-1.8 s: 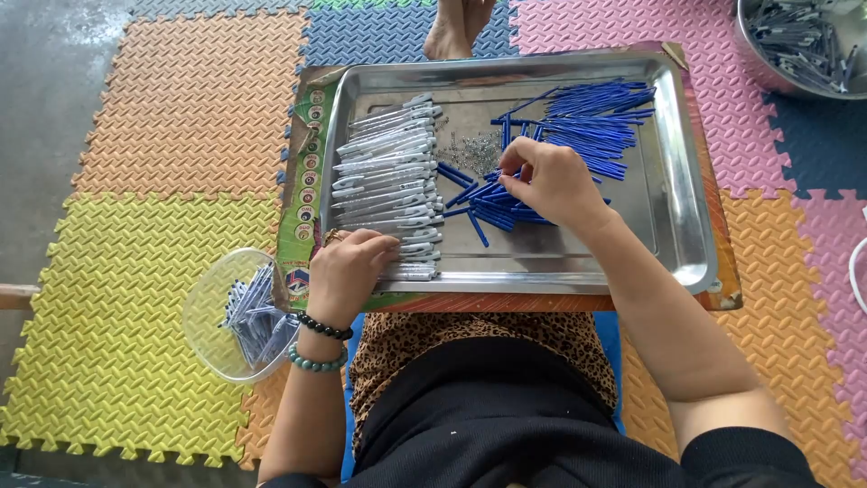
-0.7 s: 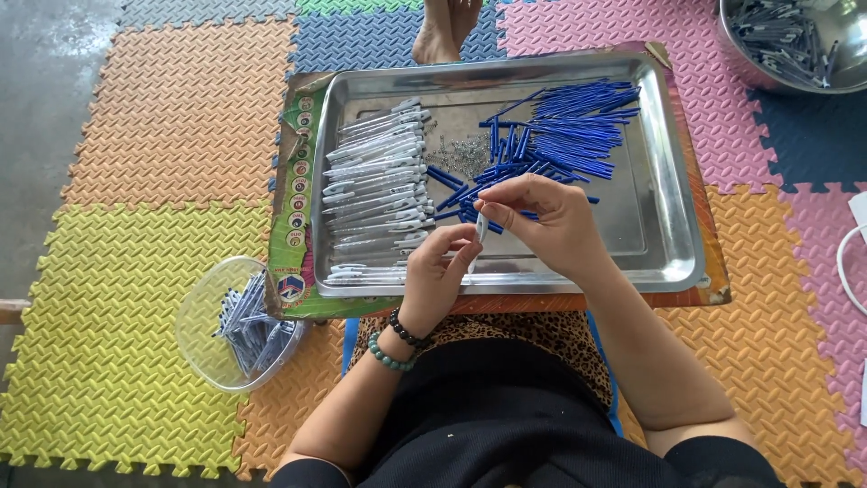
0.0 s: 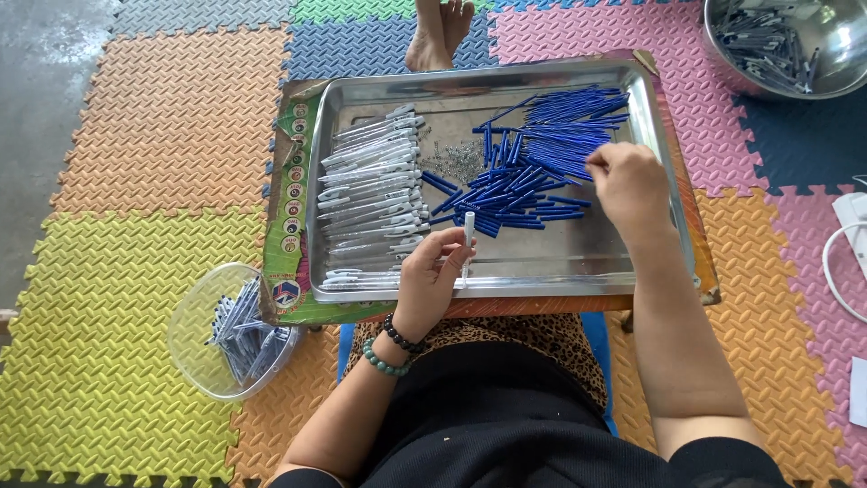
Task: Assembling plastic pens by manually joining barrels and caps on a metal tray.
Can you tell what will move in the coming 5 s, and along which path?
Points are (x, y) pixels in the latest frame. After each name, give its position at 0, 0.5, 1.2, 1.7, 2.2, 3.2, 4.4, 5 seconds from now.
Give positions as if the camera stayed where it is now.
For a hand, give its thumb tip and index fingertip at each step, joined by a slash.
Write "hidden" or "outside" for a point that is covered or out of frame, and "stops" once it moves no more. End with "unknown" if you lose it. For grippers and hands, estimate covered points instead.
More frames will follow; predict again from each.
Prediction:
thin blue ink refill: hidden (565, 170) (582, 149) (540, 197) (486, 207) hidden hidden hidden
short blue pen plunger: hidden hidden hidden hidden hidden (490, 204) (470, 206) (470, 211)
right hand: (592, 167)/(589, 164) (596, 181)/(597, 174) (618, 137)/(612, 144) (581, 168)/(586, 172) (497, 183)/(498, 179) (515, 192)/(510, 190) (480, 202)/(472, 201) (479, 205)/(472, 207)

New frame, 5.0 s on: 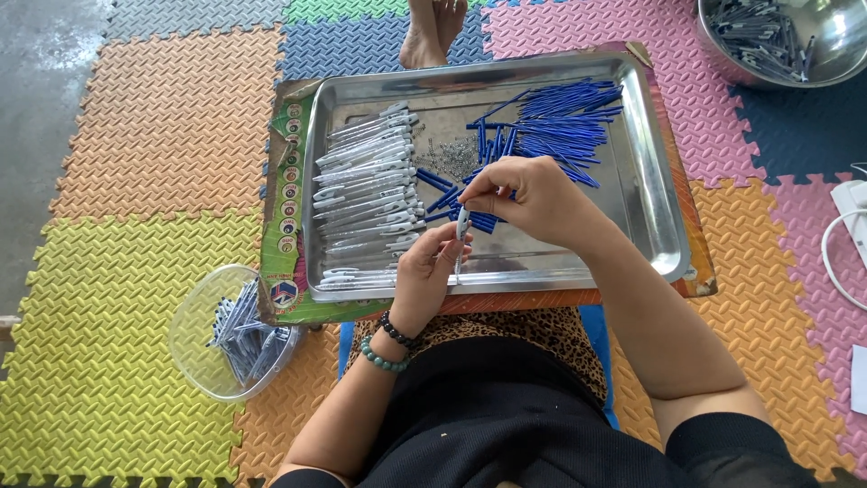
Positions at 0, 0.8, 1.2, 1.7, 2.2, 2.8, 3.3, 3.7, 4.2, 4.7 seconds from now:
clear pen barrel with white clip: (461, 236) (458, 236) (308, 224) (173, 302) hidden hidden hidden hidden hidden hidden
clear pen barrel with white clip: hidden hidden hidden (374, 273) (381, 274) (389, 264) (460, 228) (462, 231) (454, 224) (453, 222)
short blue pen plunger: (463, 206) (461, 206) (281, 200) (188, 278) hidden hidden hidden hidden hidden hidden
tiny metal spring: hidden hidden hidden hidden hidden (473, 163) (464, 185) (467, 195) hidden hidden
left hand: (456, 241)/(464, 222) (456, 240)/(463, 223) (325, 235)/(313, 214) (167, 314)/(157, 293) (358, 288)/(361, 278) (370, 273)/(378, 262) (460, 244)/(463, 231) (460, 247)/(463, 234) (458, 246)/(458, 228) (458, 246)/(455, 226)
right hand: (472, 200)/(465, 202) (468, 199)/(467, 202) (469, 191)/(471, 191) (468, 201)/(471, 198) (474, 195)/(472, 191) (477, 171)/(468, 156) (471, 192)/(469, 175) (475, 201)/(473, 186) (550, 149)/(543, 143) (576, 172)/(578, 167)

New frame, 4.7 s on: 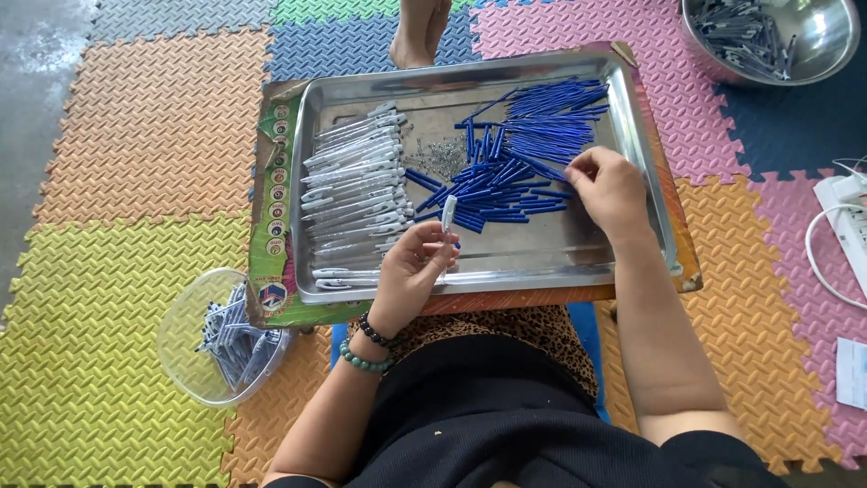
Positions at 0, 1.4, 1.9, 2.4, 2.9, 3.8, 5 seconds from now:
clear pen barrel with white clip: (447, 224) (459, 236) (447, 230) (445, 228) (455, 239) (457, 242) (453, 234)
thin blue ink refill: (539, 165) (474, 195) hidden hidden hidden hidden hidden
short blue pen plunger: hidden hidden (547, 197) (551, 202) (489, 200) (464, 211) (458, 206)
right hand: (568, 175)/(570, 171) (481, 185)/(484, 165) (551, 177)/(548, 174) (567, 205)/(568, 201) (513, 198)/(504, 191) (469, 205)/(466, 195) (464, 204)/(462, 207)

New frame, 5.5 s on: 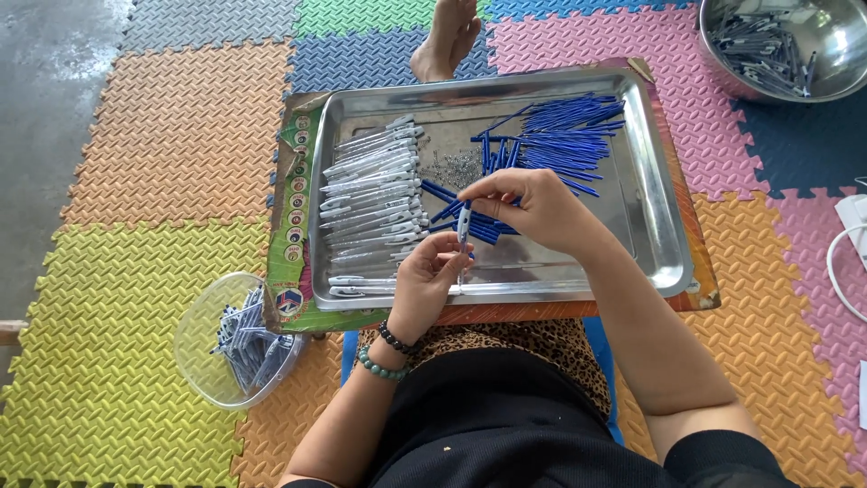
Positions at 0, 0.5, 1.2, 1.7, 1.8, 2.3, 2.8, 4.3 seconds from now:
clear pen barrel with white clip: (462, 233) (226, 246) hidden hidden hidden hidden hidden hidden
clear pen barrel with white clip: hidden hidden hidden hidden (391, 242) (442, 210) (443, 213) (479, 242)
short blue pen plunger: (467, 203) (207, 229) hidden hidden hidden hidden hidden hidden
tiny metal spring: hidden hidden hidden (475, 188) (478, 194) (466, 205) (461, 220) (489, 219)
left hand: (465, 256)/(464, 239) (246, 258)/(228, 245) (362, 261)/(368, 240) (372, 253)/(379, 246) (375, 248)/(382, 237) (450, 224)/(441, 203) (453, 227)/(441, 208) (482, 252)/(481, 230)
right hand: (479, 205)/(464, 197) (470, 174)/(458, 176) (485, 192)/(487, 187) (485, 193)/(478, 189) (481, 200)/(480, 191) (473, 206)/(475, 198) (465, 219)/(465, 216) (493, 222)/(490, 218)

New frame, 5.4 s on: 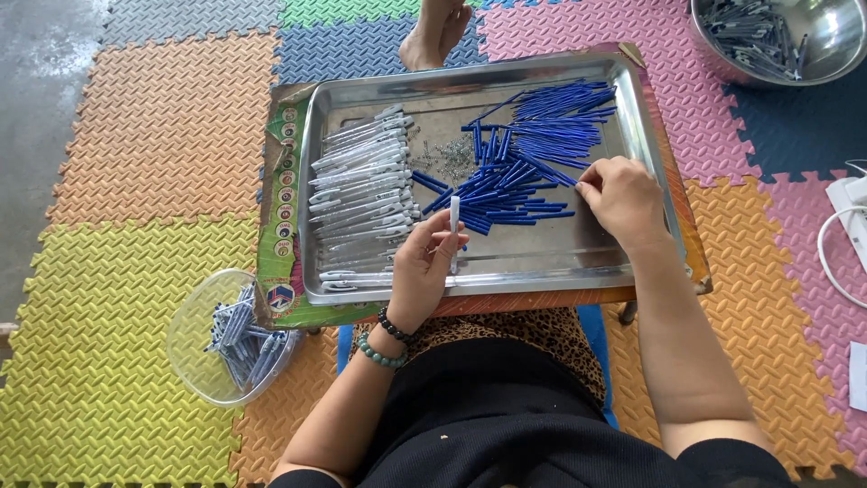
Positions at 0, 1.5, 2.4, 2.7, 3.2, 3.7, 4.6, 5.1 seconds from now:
thin blue ink refill: (550, 169) (479, 192) hidden hidden hidden hidden hidden hidden
short blue pen plunger: hidden hidden hidden (507, 169) (497, 199) stops
left hand: (453, 238)/(452, 208) (463, 245)/(469, 217) (452, 240)/(452, 211) stops
right hand: (587, 183)/(587, 184) (486, 163)/(486, 152) (522, 169)/(517, 169) (494, 181)/(498, 163) (488, 199)/(493, 195) (487, 210)/(490, 193) stops

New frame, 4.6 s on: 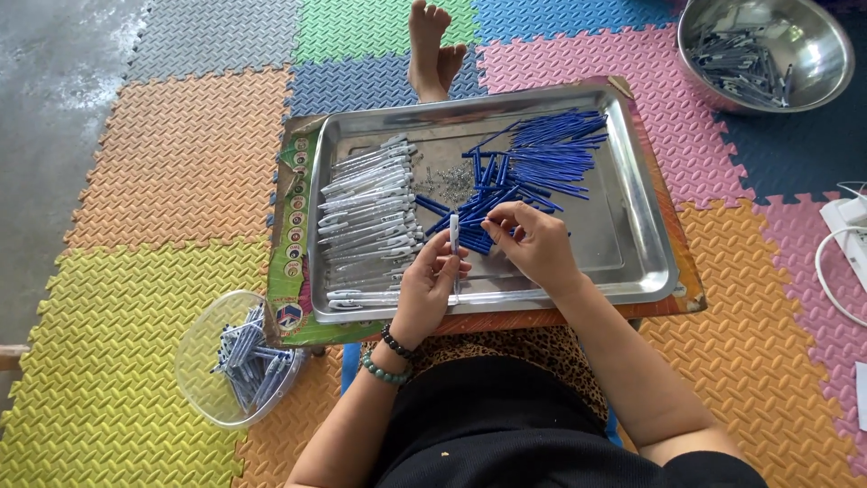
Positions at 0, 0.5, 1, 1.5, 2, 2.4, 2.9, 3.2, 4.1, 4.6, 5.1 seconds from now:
short blue pen plunger: (497, 221) (496, 223) (507, 213) (504, 194) (484, 198) (479, 204) (469, 219) (466, 218) (470, 221) stops
left hand: (455, 259)/(451, 226) (456, 259)/(454, 228) (461, 263)/(460, 230) (460, 264)/(463, 234) stops
right hand: (491, 228)/(487, 217) (491, 229)/(488, 217) (497, 217)/(499, 208) (503, 192)/(510, 171) (486, 198)/(490, 173) (482, 203)/(483, 179) (473, 208)/(462, 195) (470, 209)/(463, 199) (477, 214)/(463, 215) (474, 217)/(474, 219) (477, 214)/(474, 214)

